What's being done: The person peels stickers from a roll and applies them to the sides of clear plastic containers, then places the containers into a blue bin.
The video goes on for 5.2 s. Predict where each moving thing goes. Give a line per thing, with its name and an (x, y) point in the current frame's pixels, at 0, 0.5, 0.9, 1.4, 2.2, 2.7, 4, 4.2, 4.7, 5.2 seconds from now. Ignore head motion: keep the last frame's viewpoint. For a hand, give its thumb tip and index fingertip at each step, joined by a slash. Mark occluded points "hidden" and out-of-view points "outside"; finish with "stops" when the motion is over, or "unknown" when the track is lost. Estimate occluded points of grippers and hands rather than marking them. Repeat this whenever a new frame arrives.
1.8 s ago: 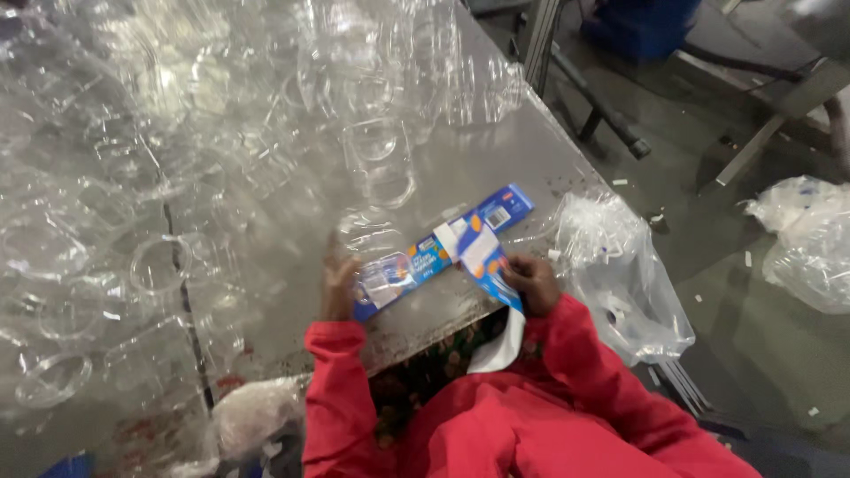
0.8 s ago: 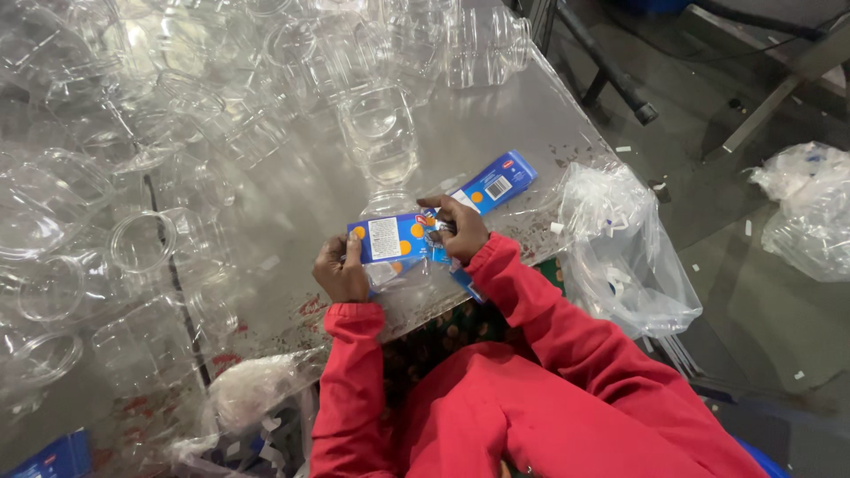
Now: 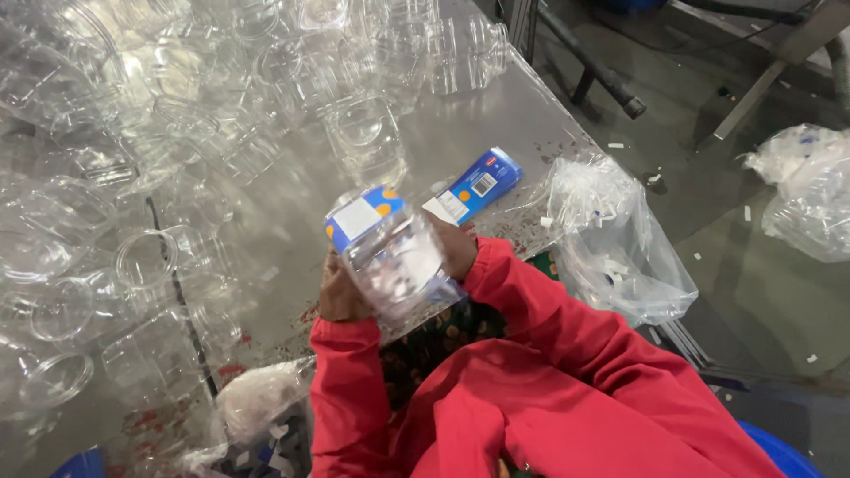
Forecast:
clear plastic jar: (389, 255) (374, 219) (384, 229) (383, 234) (275, 222) stops
blue cracker label: (365, 219) (379, 218) (397, 219) (403, 234) (304, 227) stops
blue cracker label: hidden hidden hidden hidden hidden hidden (392, 243) (396, 242) (364, 288) (406, 265)
banded stack of blue labels: (467, 194) (467, 194) (467, 194) (467, 194) (449, 197) (442, 210) (471, 189) stops
long white-backed label strip: hidden hidden hidden hidden hidden hidden (363, 258) (380, 257) stops
left hand: (353, 251)/(356, 223) (380, 263)/(353, 262) (395, 265)/(375, 270) (390, 253)/(365, 267) (384, 262)/(374, 245) (299, 262)/(302, 255) (396, 215)/(391, 211) (386, 215)/(382, 216) (418, 228)/(414, 225) (411, 234)/(409, 222)
right hand: (405, 268)/(394, 227) (399, 273)/(430, 185) (415, 240)/(424, 236) (412, 213)/(424, 188) (419, 240)/(404, 207) (408, 248)/(397, 229) (422, 214)/(425, 197) (431, 200)/(439, 175) (427, 222)/(421, 201) (475, 193)/(462, 185)

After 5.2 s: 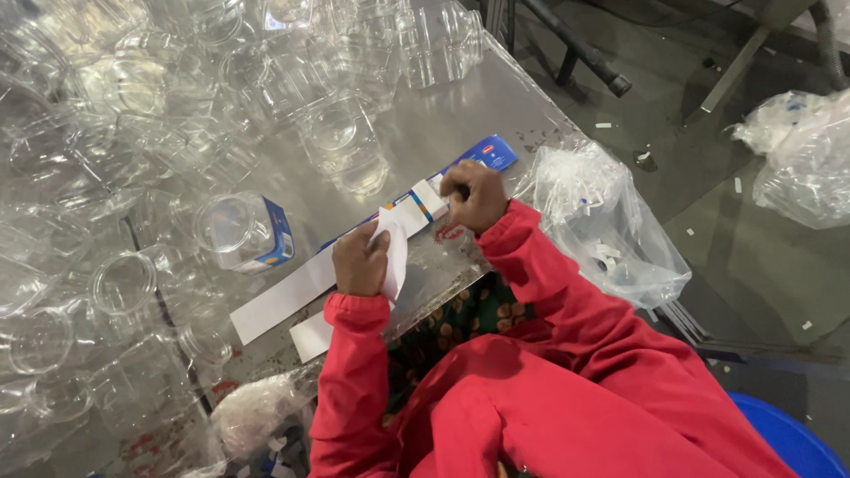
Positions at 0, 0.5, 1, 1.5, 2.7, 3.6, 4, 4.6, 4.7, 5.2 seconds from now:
clear plastic jar: (341, 143) (341, 143) (341, 143) (341, 143) (341, 143) (342, 181) (416, 248) (407, 249) stops
blue cracker label: (388, 270) (430, 270) (437, 264) (435, 322) (452, 293) (499, 309) (460, 232) (420, 227) (420, 227) (408, 232)
left hand: (390, 237)/(388, 225) (429, 246)/(427, 238) (407, 257)/(402, 249) (443, 301)/(437, 288) (495, 264)/(497, 260) (370, 194)/(339, 137) (428, 259)/(391, 242) (356, 236)/(360, 239) (356, 236)/(361, 240) (366, 242)/(352, 232)
right hand: (453, 192)/(439, 184) (487, 222)/(494, 227) (475, 292)/(476, 243) (493, 289)/(481, 284) (575, 228)/(564, 223) (545, 252)/(542, 245) (467, 224)/(462, 216) (428, 219)/(410, 192) (425, 216)/(409, 192) (427, 212)/(413, 193)

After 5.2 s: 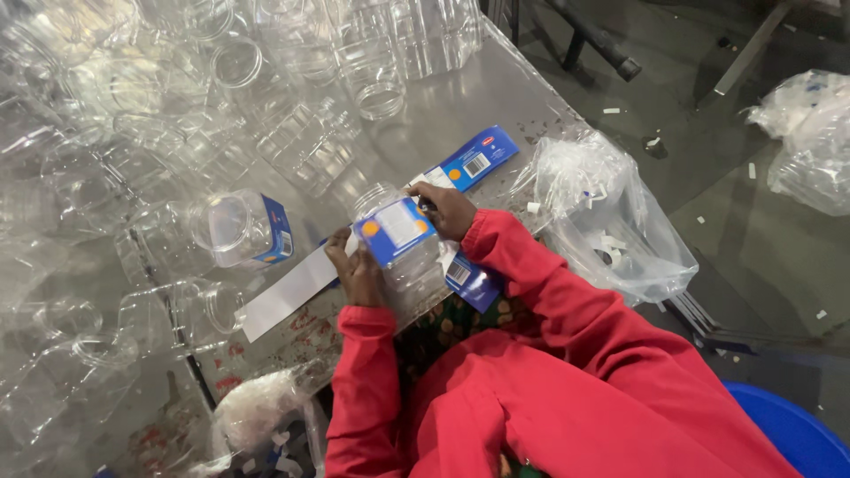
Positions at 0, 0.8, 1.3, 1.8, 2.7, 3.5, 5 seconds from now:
clear plastic jar: (400, 248) (352, 214) (373, 218) (377, 218) (327, 226) (297, 201) (297, 201)
blue cracker label: (402, 232) (364, 215) (383, 215) (389, 213) (354, 214) (328, 209) (328, 209)
blue cracker label: hidden hidden hidden hidden (396, 260) (411, 262) (415, 281)
left hand: (360, 243)/(346, 232) (367, 255)/(337, 256) (381, 259)/(357, 253) (387, 257)/(366, 255) (352, 249)/(331, 253) (414, 268)/(407, 258) (406, 285)/(411, 268)
right hand: (422, 210)/(408, 191) (387, 245)/(398, 188) (394, 225)/(393, 208) (393, 215)/(397, 202) (396, 271)/(400, 220) (433, 243)/(419, 216) (466, 282)/(447, 270)

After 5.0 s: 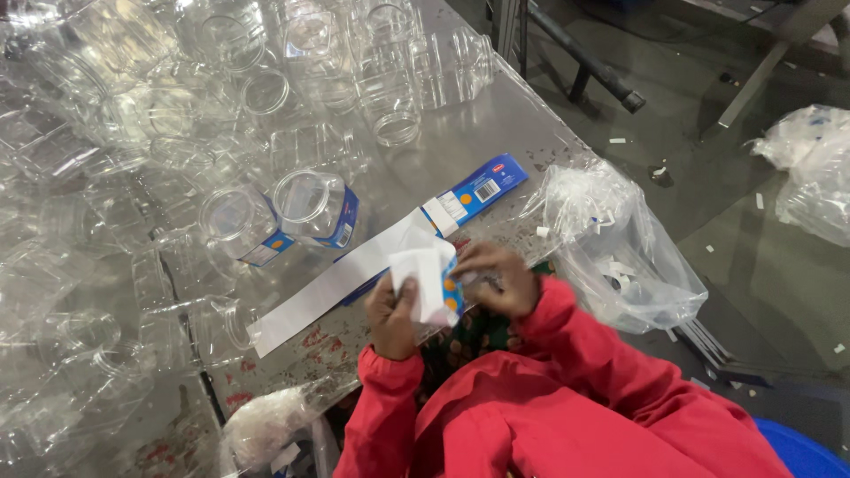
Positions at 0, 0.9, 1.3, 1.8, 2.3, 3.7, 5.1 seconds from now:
clear plastic jar: (316, 153) (316, 153) (316, 153) (316, 153) (316, 153) (437, 204) (442, 279)
blue cracker label: (428, 283) (468, 326) (471, 321) (471, 307) (454, 335) (472, 319) (460, 276)
left hand: (419, 286)/(424, 271) (470, 328)/(462, 312) (467, 297)/(465, 303) (465, 292)/(468, 274) (469, 289)/(468, 288) (427, 236)/(406, 179) (448, 297)/(405, 248)
right hand: (476, 283)/(459, 272) (490, 300)/(489, 288) (478, 301)/(477, 295) (570, 239)/(572, 240) (539, 266)/(534, 241) (505, 316)/(488, 299) (458, 268)/(452, 260)

